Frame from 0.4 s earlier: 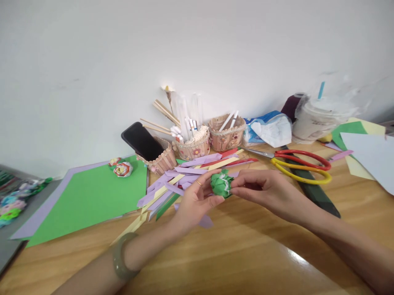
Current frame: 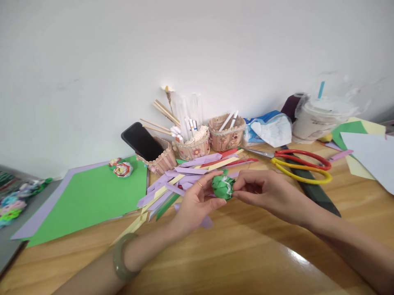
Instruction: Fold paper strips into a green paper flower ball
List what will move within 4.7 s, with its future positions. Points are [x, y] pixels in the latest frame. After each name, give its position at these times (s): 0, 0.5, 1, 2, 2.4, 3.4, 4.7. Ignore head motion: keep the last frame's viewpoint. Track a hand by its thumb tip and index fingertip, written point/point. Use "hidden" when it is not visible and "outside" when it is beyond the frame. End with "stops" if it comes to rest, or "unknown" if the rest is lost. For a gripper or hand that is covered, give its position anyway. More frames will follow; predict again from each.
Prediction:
green and white paper flower ball: [223, 187] [225, 191] [223, 187] [216, 178] [218, 179] [219, 181] [221, 185]
left hand: [229, 201]/[223, 172] [231, 208]/[227, 178] [229, 204]/[223, 175] [220, 190]/[211, 169] [218, 188]/[212, 165] [214, 182]/[215, 164] [225, 198]/[219, 167]
right hand: [231, 192]/[235, 199] [232, 197]/[238, 203] [229, 192]/[233, 199] [237, 186]/[228, 181] [239, 181]/[231, 181] [234, 185]/[230, 188] [232, 190]/[231, 196]

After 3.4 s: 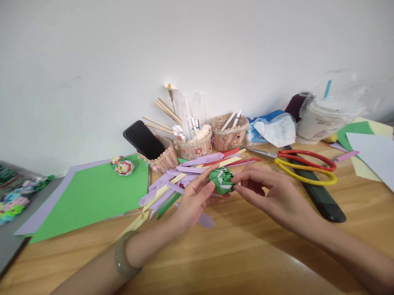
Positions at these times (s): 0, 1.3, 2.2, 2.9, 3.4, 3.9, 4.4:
left hand: [216, 182]/[218, 163] [228, 198]/[221, 166] [228, 196]/[222, 167] [230, 203]/[224, 170] stops
right hand: [237, 185]/[232, 188] [234, 190]/[234, 197] [236, 189]/[231, 191] [234, 193]/[232, 196] [238, 191]/[232, 199] [239, 193]/[233, 194] [235, 190]/[230, 199]

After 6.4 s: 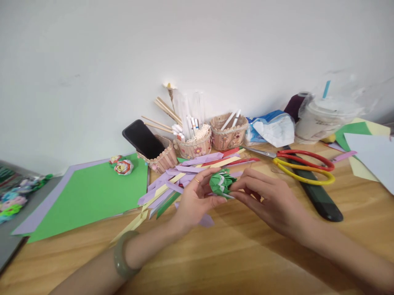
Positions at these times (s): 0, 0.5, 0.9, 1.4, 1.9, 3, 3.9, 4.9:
green and white paper flower ball: [222, 184] [222, 183] [221, 182] [222, 182] [219, 183] [222, 187] [222, 187] [224, 192]
left hand: [228, 201]/[219, 171] [226, 198]/[220, 168] [223, 193]/[220, 169] [223, 197]/[221, 171] [229, 205]/[220, 169] [232, 209]/[224, 168] [233, 207]/[225, 167] [236, 214]/[225, 170]
right hand: [235, 190]/[234, 196] [239, 184]/[235, 183] [239, 187]/[234, 189] [240, 191]/[233, 189] [237, 191]/[232, 193] [236, 193]/[232, 197] [237, 192]/[232, 195] [236, 200]/[239, 206]

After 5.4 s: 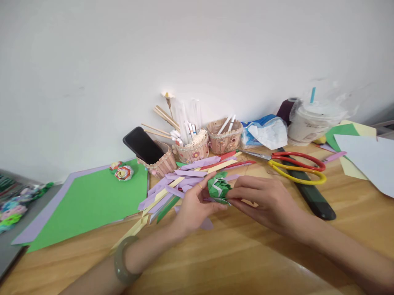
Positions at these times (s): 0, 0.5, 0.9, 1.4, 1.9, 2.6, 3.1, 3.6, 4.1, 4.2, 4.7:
left hand: [231, 209]/[218, 171] [230, 209]/[217, 171] [229, 207]/[218, 171] [230, 207]/[218, 171] [226, 202]/[217, 174] [226, 204]/[215, 172] [220, 195]/[218, 180] [213, 186]/[217, 174] [225, 202]/[217, 175] [226, 204]/[217, 175] [226, 202]/[219, 171]
right hand: [231, 197]/[229, 202] [231, 198]/[230, 204] [232, 196]/[230, 202] [231, 195]/[231, 201] [237, 192]/[230, 191] [241, 196]/[229, 194] [238, 192]/[230, 191] [235, 193]/[232, 199] [234, 193]/[229, 196] stops

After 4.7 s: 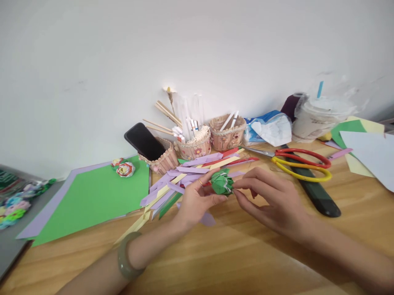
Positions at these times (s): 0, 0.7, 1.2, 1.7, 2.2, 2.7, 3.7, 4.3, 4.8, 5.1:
left hand: [229, 199]/[221, 168] [228, 197]/[220, 168] [229, 198]/[220, 173] [229, 198]/[218, 174] [230, 199]/[218, 174] [230, 199]/[218, 174] [229, 198]/[220, 174] [231, 201]/[220, 178] stops
right hand: [238, 189]/[232, 190] [235, 182]/[227, 184] [238, 186]/[232, 189] [236, 189]/[231, 193] [230, 188]/[233, 195] [232, 189]/[231, 196] [230, 191]/[235, 197] [231, 192]/[237, 199] [232, 190]/[235, 198] [231, 192]/[235, 196]

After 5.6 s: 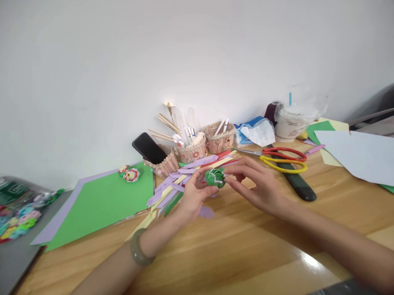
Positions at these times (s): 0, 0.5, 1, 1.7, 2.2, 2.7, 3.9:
left hand: [220, 187]/[211, 170] [220, 187]/[211, 170] [224, 191]/[214, 172] [219, 183]/[213, 172] [212, 177]/[218, 169] [213, 175]/[220, 171] [224, 192]/[216, 167]
right hand: [228, 179]/[224, 176] [233, 182]/[225, 179] [229, 182]/[225, 180] [231, 194]/[225, 191] [233, 181]/[226, 180] [231, 184]/[225, 185] [230, 181]/[226, 187]

